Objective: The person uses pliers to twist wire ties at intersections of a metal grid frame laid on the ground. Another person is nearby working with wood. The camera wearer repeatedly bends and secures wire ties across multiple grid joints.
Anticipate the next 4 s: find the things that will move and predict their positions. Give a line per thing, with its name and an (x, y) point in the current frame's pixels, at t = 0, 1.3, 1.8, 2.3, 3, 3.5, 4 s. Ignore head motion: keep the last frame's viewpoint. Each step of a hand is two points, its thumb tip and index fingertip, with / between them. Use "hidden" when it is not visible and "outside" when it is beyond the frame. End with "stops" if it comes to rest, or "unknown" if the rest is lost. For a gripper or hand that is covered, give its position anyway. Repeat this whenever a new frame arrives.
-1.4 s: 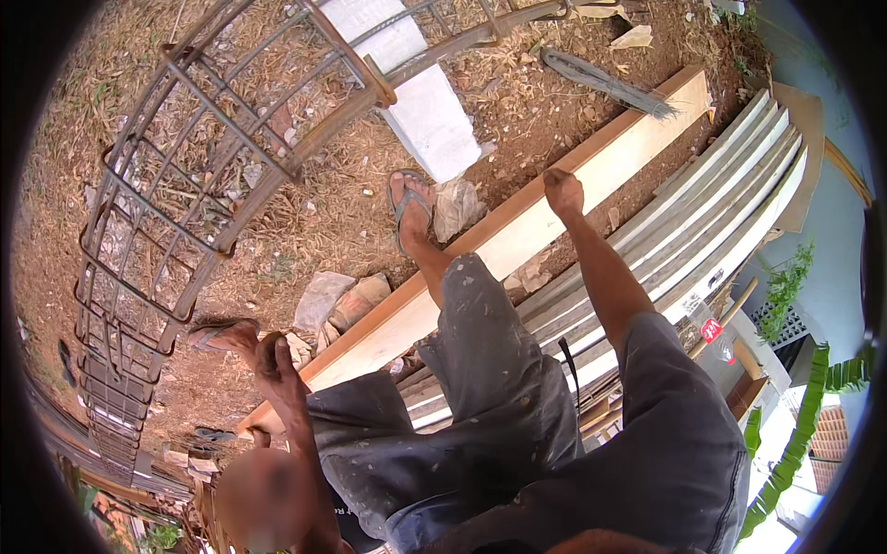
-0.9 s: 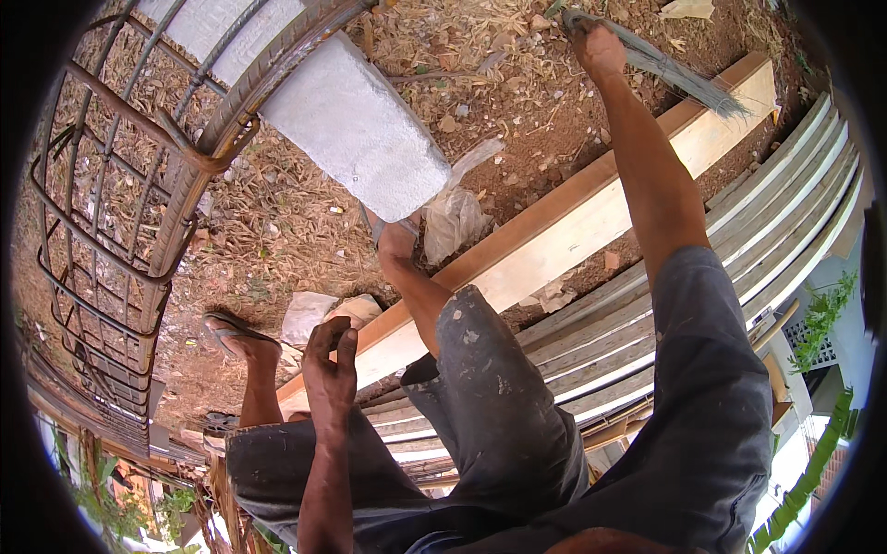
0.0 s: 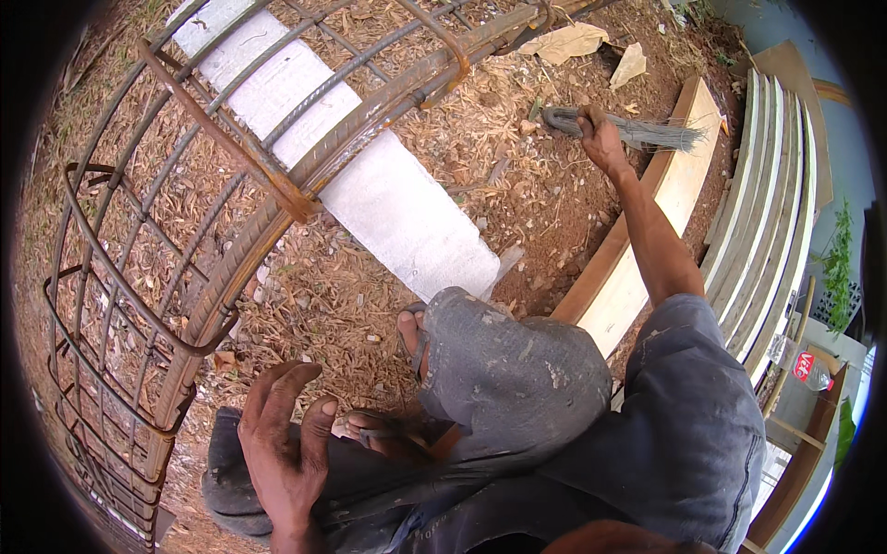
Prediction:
bundle of grey tie wires: (624, 130) (713, 267) (665, 304) (715, 230) (643, 269) (641, 246) (641, 246)
thin strand of tie wire: hidden (757, 230) hidden hidden (790, 334) (764, 346) hidden
left hand: (335, 400)/(311, 373) (568, 306)/(529, 191) (705, 269)/(689, 212) (744, 203)/(723, 134) (589, 277)/(589, 252) (841, 204)/(787, 145) unknown
right hand: (583, 119)/(581, 115) (791, 216)/(788, 242) unknown

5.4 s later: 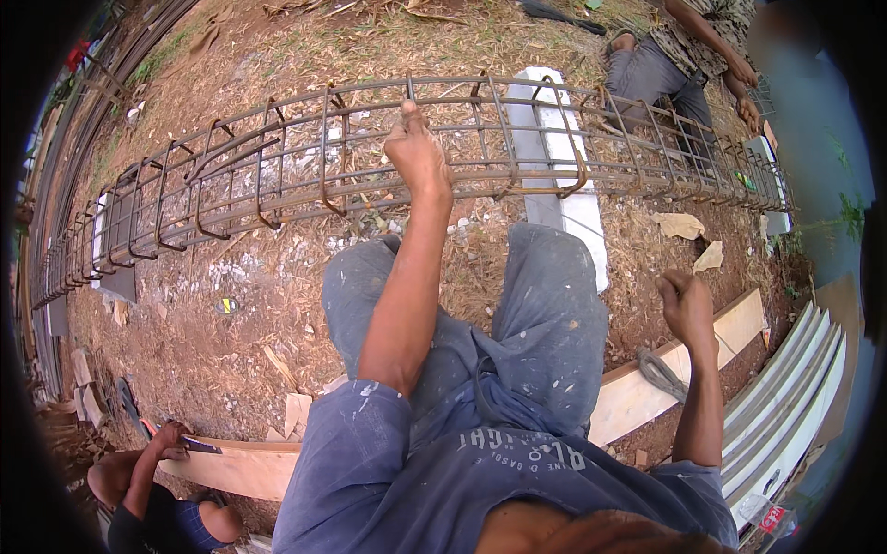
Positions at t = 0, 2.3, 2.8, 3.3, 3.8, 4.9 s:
thin strand of tie wire: hidden hidden (715, 152) (659, 225) (636, 277) (701, 253)
left hand: (401, 102)/(421, 128) (559, 205)/(556, 202) (498, 28)/(515, 13) (647, 180)/(636, 166) (519, 118)/(515, 157) (395, 79)/(393, 95)

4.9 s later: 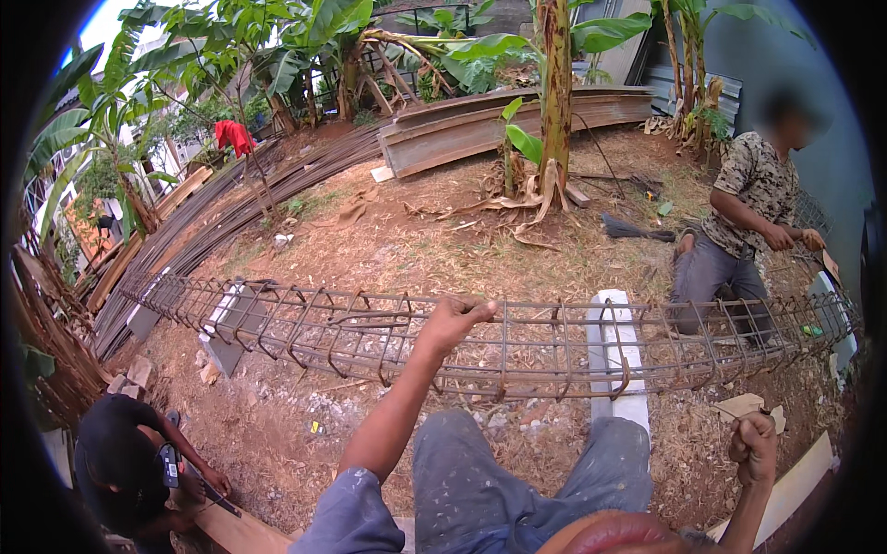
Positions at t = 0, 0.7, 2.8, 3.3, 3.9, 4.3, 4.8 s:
thin strand of tie wire: (721, 410) hidden hidden hidden (417, 350) (373, 336) (361, 340)
left hand: (492, 302)/(491, 312) (448, 297)/(440, 315) (599, 505)/(601, 496) (473, 385)/(455, 363) (390, 364)/(394, 359) (358, 381)/(357, 383) (357, 376)/(356, 375)

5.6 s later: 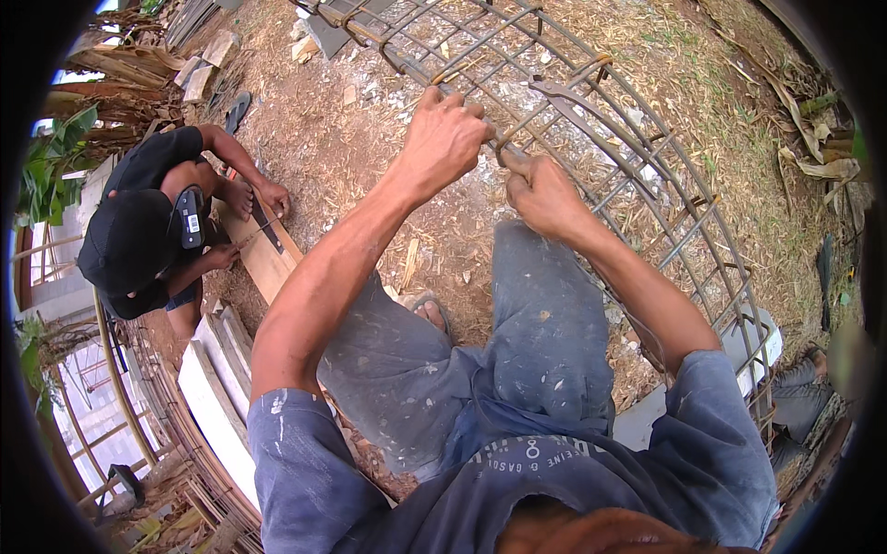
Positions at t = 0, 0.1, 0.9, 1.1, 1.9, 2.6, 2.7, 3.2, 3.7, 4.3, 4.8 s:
thin strand of tie wire: (589, 270) (590, 270) (583, 257) (577, 279) (561, 282) (552, 273) (544, 286) (481, 316) (462, 308) (430, 268) (414, 390)
long-handled steel pliers: (589, 114) (589, 114) (589, 114) (589, 114) (589, 114) (589, 114) (589, 114) (589, 114) (589, 114) (570, 120) (475, 229)
left hand: (469, 138)/(486, 137) (481, 117)/(490, 121) (460, 158)/(470, 155) (462, 153)/(471, 150) (516, 127)/(515, 122) (483, 139)/(487, 129) (490, 143)/(496, 136) (492, 131)/(501, 144) (515, 156)/(508, 164) (482, 153)/(470, 162) (477, 163)/(472, 169)
right hand: (514, 182)/(503, 165) (516, 180)/(505, 168) (548, 155)/(539, 140) (538, 159)/(530, 142) (524, 164)/(512, 144) (528, 155)/(519, 146) (522, 160)/(518, 147) (481, 187)/(505, 160) (441, 210)/(462, 185) (581, 149)/(586, 142) (454, 254)/(484, 219)

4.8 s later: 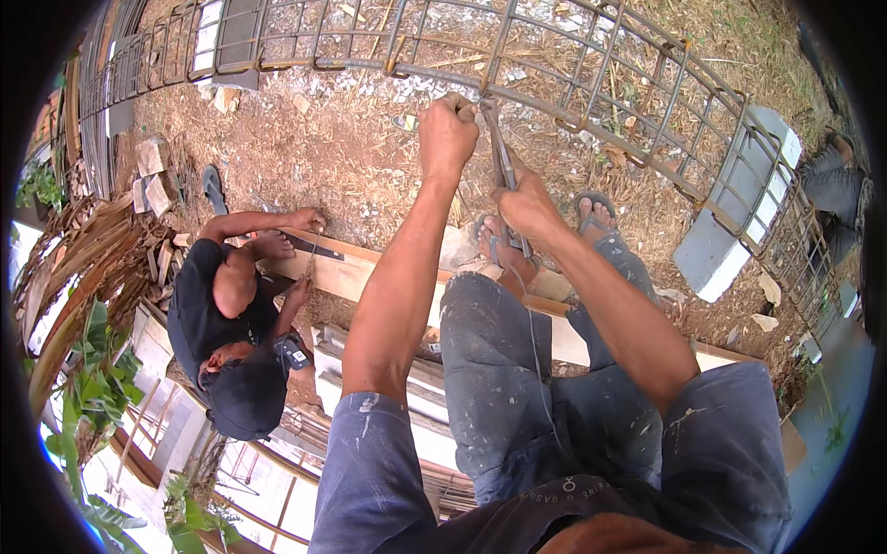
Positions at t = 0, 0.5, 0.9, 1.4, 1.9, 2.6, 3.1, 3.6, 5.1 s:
thin strand of tie wire: (529, 312) (501, 344) (501, 360) (489, 319) (477, 276) hidden hidden hidden hidden
long-handled steel pliers: (504, 166) (489, 168) (479, 177) (487, 161) (487, 182) (492, 161) (491, 146) (540, 185) (751, 172)
left hand: (470, 109)/(468, 114) (477, 110)/(469, 117) (497, 136)/(500, 151) (503, 131)/(489, 134) (510, 128)/(494, 146) (502, 138)/(494, 157) (501, 139)/(490, 150) (510, 137)/(532, 159) (718, 179)/(724, 180)
right hand: (502, 196)/(504, 149) (474, 172)/(479, 175) (450, 216)/(471, 212) (471, 202)/(472, 197) (481, 195)/(462, 203) (469, 206)/(490, 192) (462, 201)/(474, 203) (540, 234)/(541, 238) (717, 232)/(697, 213)

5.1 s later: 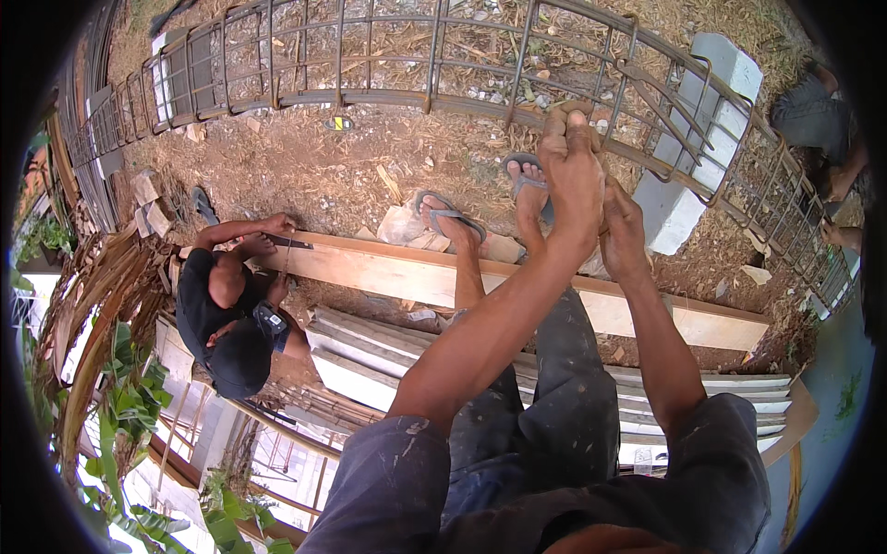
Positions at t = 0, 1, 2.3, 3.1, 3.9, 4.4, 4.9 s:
thin strand of tie wire: hidden (549, 292) (496, 309) (418, 265) (406, 267) (428, 290) hidden
long-handled steel pliers: (665, 108) (665, 108) (665, 108) (665, 108) (449, 190) (417, 176) (428, 170)
left hand: (583, 119)/(600, 117) (449, 141)/(454, 131) (415, 112)/(411, 106) (434, 125)/(429, 125) (425, 127)/(423, 122) (430, 130)/(429, 129) (459, 135)/(452, 142)
right hand: (613, 177)/(594, 159) (468, 95)/(473, 90) (452, 110)/(449, 103) (431, 190)/(438, 169) (454, 192)/(466, 169) (425, 168)/(431, 172) (438, 209)/(459, 196)

